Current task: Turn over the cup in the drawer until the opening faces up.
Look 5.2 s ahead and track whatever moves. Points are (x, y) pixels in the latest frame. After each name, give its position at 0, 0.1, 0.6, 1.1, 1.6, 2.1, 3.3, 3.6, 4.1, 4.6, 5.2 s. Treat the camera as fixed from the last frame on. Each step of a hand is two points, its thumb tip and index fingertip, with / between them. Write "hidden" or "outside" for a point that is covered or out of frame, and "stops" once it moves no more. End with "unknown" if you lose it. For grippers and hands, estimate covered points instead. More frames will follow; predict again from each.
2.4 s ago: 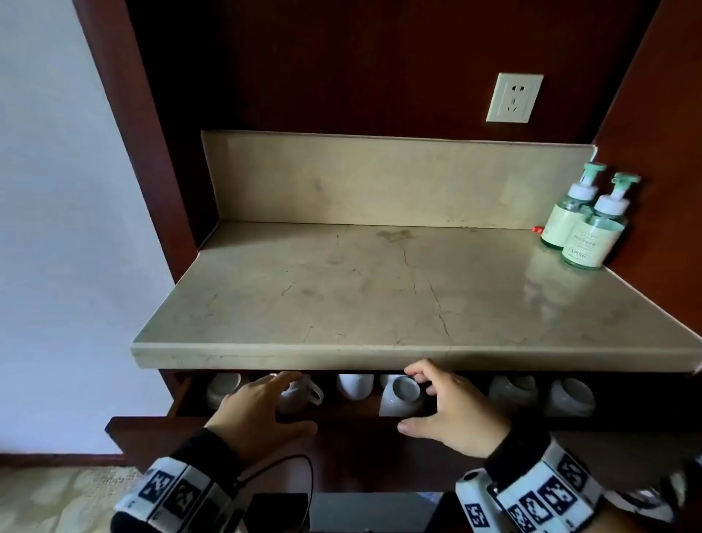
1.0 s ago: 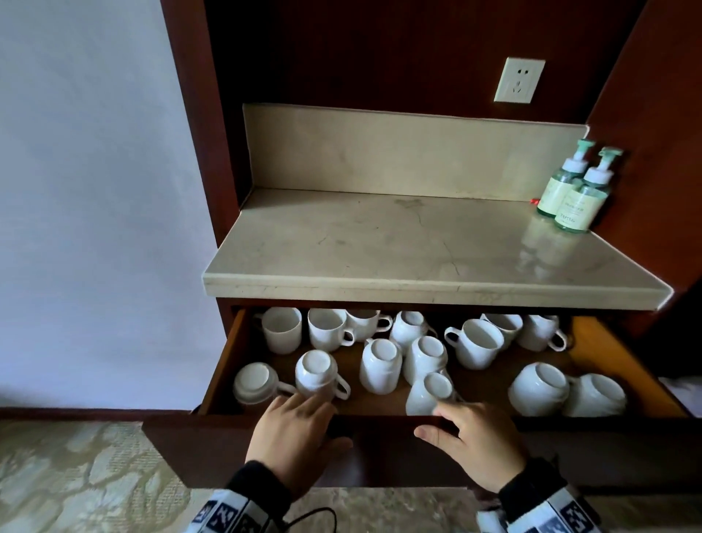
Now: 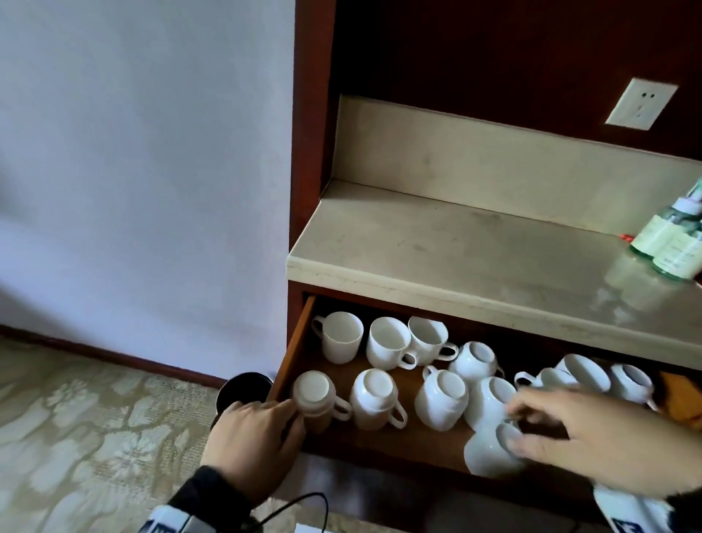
white ceramic cup: (314, 398) (314, 398) (314, 398) (309, 394) (363, 302) (353, 325) (339, 375) (343, 374) (346, 367) stops
white ceramic cup: (374, 398) (374, 398) (374, 398) (374, 398) (374, 398) (374, 398) (366, 396) (387, 380) (413, 328) (404, 344) (387, 368)
left hand: (301, 426)/(284, 442) (301, 421)/(289, 428) (292, 372)/(292, 375) (291, 321)/(290, 323) (348, 299)/(342, 311) (367, 353)/(329, 303) (307, 398)/(349, 345) (311, 396)/(343, 342) (374, 382)/(373, 317) (400, 376)/(408, 314) (376, 373)/(382, 342)
right hand: (503, 453)/(507, 422) (471, 395)/(467, 376) (320, 415)/(319, 373) (311, 418)/(303, 366) (352, 320)/(367, 294) (352, 368)/(352, 301) (376, 421)/(357, 367) (396, 402)/(394, 356) (415, 348)/(426, 316) (391, 375)/(404, 300) (388, 396)/(382, 331)

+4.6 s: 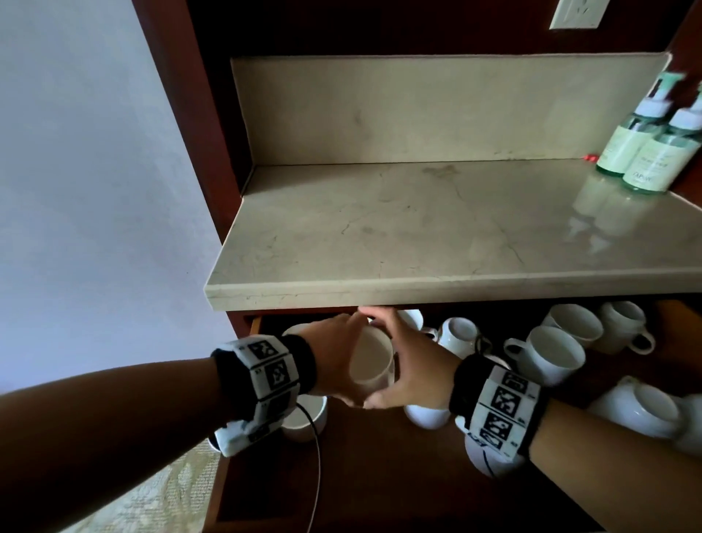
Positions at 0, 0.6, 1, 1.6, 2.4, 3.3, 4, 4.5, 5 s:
white ceramic cup: (370, 360) (360, 385) (362, 395) (356, 388) (382, 401) stops
white ceramic cup: (427, 414) (427, 414) (427, 414) (427, 414) (429, 401) (477, 326) (457, 383) (446, 388) (436, 390)
left hand: (372, 401)/(370, 318) (347, 398)/(348, 354) (333, 387)/(330, 352) (333, 394)/(325, 362) (374, 373)/(365, 341) (483, 339)/(448, 301) (439, 412)/(450, 350) (429, 415)/(445, 351) (465, 371)/(439, 340)
right hand: (360, 406)/(359, 306) (368, 418)/(345, 341) (362, 425)/(370, 368) (343, 415)/(370, 364) (425, 413)/(427, 366) (481, 366)/(482, 307) (513, 357)/(512, 328) (464, 352)/(476, 319) (460, 358)/(449, 307)

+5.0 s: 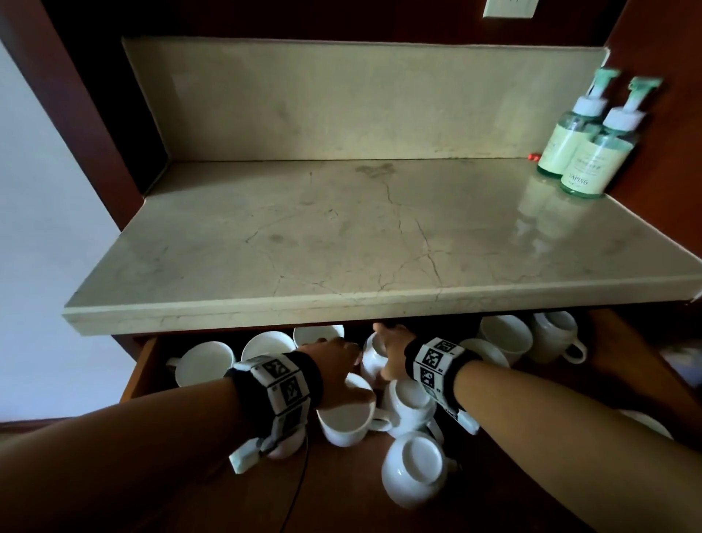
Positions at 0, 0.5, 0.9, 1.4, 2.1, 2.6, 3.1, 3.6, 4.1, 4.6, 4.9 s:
white ceramic cup: (376, 357) (386, 369) (408, 367) (415, 360) (399, 358) (401, 363) (404, 366) (396, 367) stops
white ceramic cup: (409, 404) (409, 404) (409, 404) (409, 404) (409, 404) (426, 432) (457, 387) (458, 361) (448, 394) (446, 410) (445, 411)
left hand: (375, 395)/(357, 357) (366, 383)/(354, 345) (390, 394)/(377, 326) (431, 385)/(409, 332) (417, 390)/(399, 335) (398, 398)/(408, 337) (418, 383)/(417, 329) (460, 372)/(428, 317) (463, 424)/(464, 352) (438, 443)/(458, 380) (439, 442)/(460, 377)
right hand: (384, 374)/(379, 317) (396, 392)/(392, 334) (417, 400)/(415, 336) (416, 400)/(423, 328) (447, 430)/(410, 392) (441, 448)/(394, 399) (465, 413)/(454, 351) (470, 381)/(466, 327) (480, 366)/(468, 324) (491, 370)/(475, 339) (489, 369)/(475, 341)

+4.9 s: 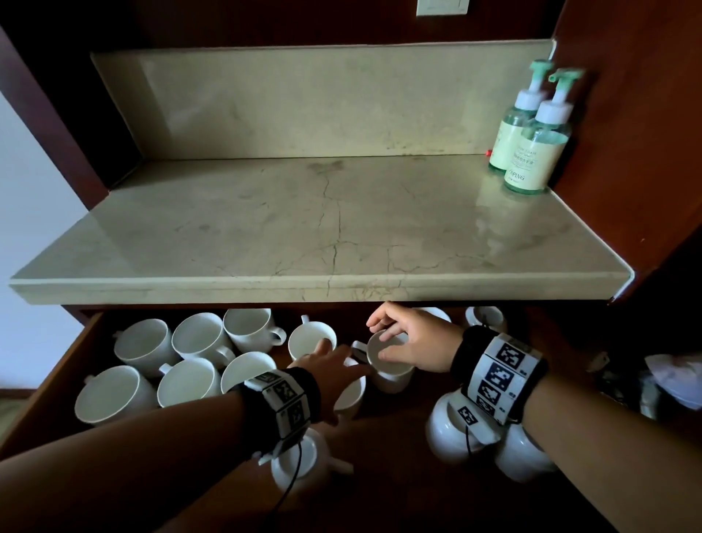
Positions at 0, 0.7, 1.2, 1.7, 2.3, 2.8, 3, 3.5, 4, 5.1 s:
white ceramic cup: (348, 393) (340, 377) stops
white ceramic cup: (301, 462) (305, 462) (322, 419) (331, 339) (317, 453) (321, 459) stops
white ceramic cup: (454, 429) (454, 429) (454, 429) (454, 429) (454, 429) (454, 429) (454, 429) (453, 434) (475, 368) (475, 403)
left hand: (335, 421)/(370, 364) (317, 476)/(320, 426) (329, 424)/(332, 379) (325, 334)/(334, 310) (278, 302)/(277, 307) (283, 327)/(289, 329) (315, 328)/(318, 328) (408, 296)/(405, 296) (466, 301)/(430, 284) (453, 435)/(473, 370)
right hand: (376, 353)/(368, 326) (367, 350)/(361, 328) (368, 349)/(368, 332) (332, 366)/(345, 301) (336, 474)/(293, 417) (344, 479)/(295, 422) (339, 480)/(299, 421) (466, 461)/(440, 398) (476, 395)/(458, 330) (536, 450)/(516, 399)

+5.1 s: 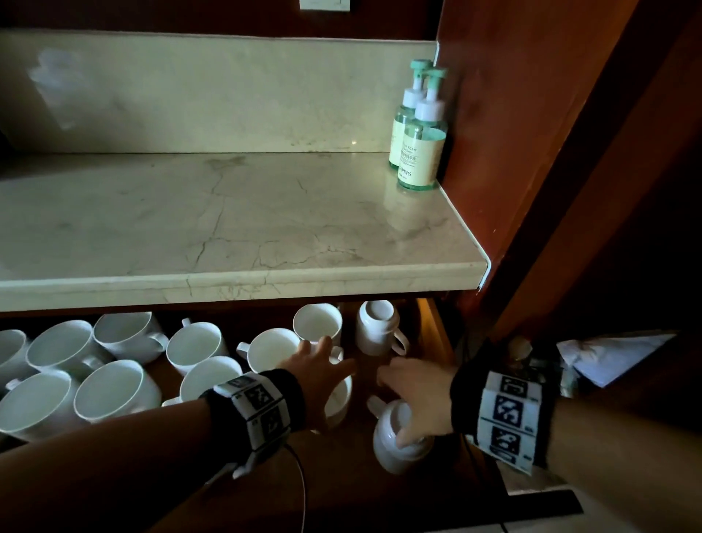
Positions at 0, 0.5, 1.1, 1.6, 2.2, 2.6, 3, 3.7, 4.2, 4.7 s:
white ceramic cup: (336, 399) (334, 404) (320, 402) stops
white ceramic cup: (401, 437) (394, 444) (390, 408) (418, 330) (389, 379) (389, 392) (392, 407) (380, 401) stops
white ceramic cup: (377, 326) (377, 326) (377, 326) (377, 326) (377, 326) (377, 326) (375, 335) (372, 350) (394, 344) (402, 309)
left hand: (322, 433)/(352, 365) (316, 430)/(351, 371) (360, 379)/(344, 320) (418, 310)/(412, 313) (394, 405)/(407, 346) (381, 416)/(406, 353) (364, 435)/(397, 369) (361, 396)/(359, 347) (365, 338)/(342, 319) (377, 336)/(375, 276)
right hand: (394, 442)/(388, 392) (387, 430)/(376, 405) (392, 435)/(377, 382) (423, 360)/(420, 292) (442, 335)/(447, 315) (408, 334)/(397, 323) unknown

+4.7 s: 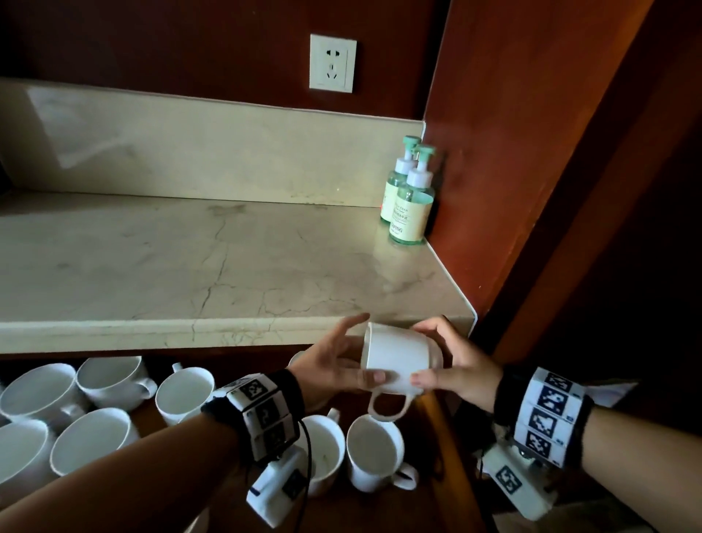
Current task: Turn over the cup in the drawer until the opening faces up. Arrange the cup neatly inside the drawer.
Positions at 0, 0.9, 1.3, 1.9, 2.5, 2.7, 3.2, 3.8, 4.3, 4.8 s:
white ceramic cup: (399, 358) (357, 383) (371, 377) (387, 385) (375, 390) (375, 390) (375, 390) (375, 390) hidden hidden
left hand: (378, 385)/(374, 326) (367, 362)/(325, 370) (393, 377)/(345, 361) (412, 392)/(366, 354) (392, 387)/(364, 387) (356, 385)/(324, 396) outside outside outside outside
right hand: (413, 384)/(409, 335) (404, 399)/(401, 367) (419, 408)/(413, 381) (423, 415)/(419, 398) (385, 394)/(393, 379) (334, 387)/(345, 371) (13, 455)/(38, 432) outside outside outside

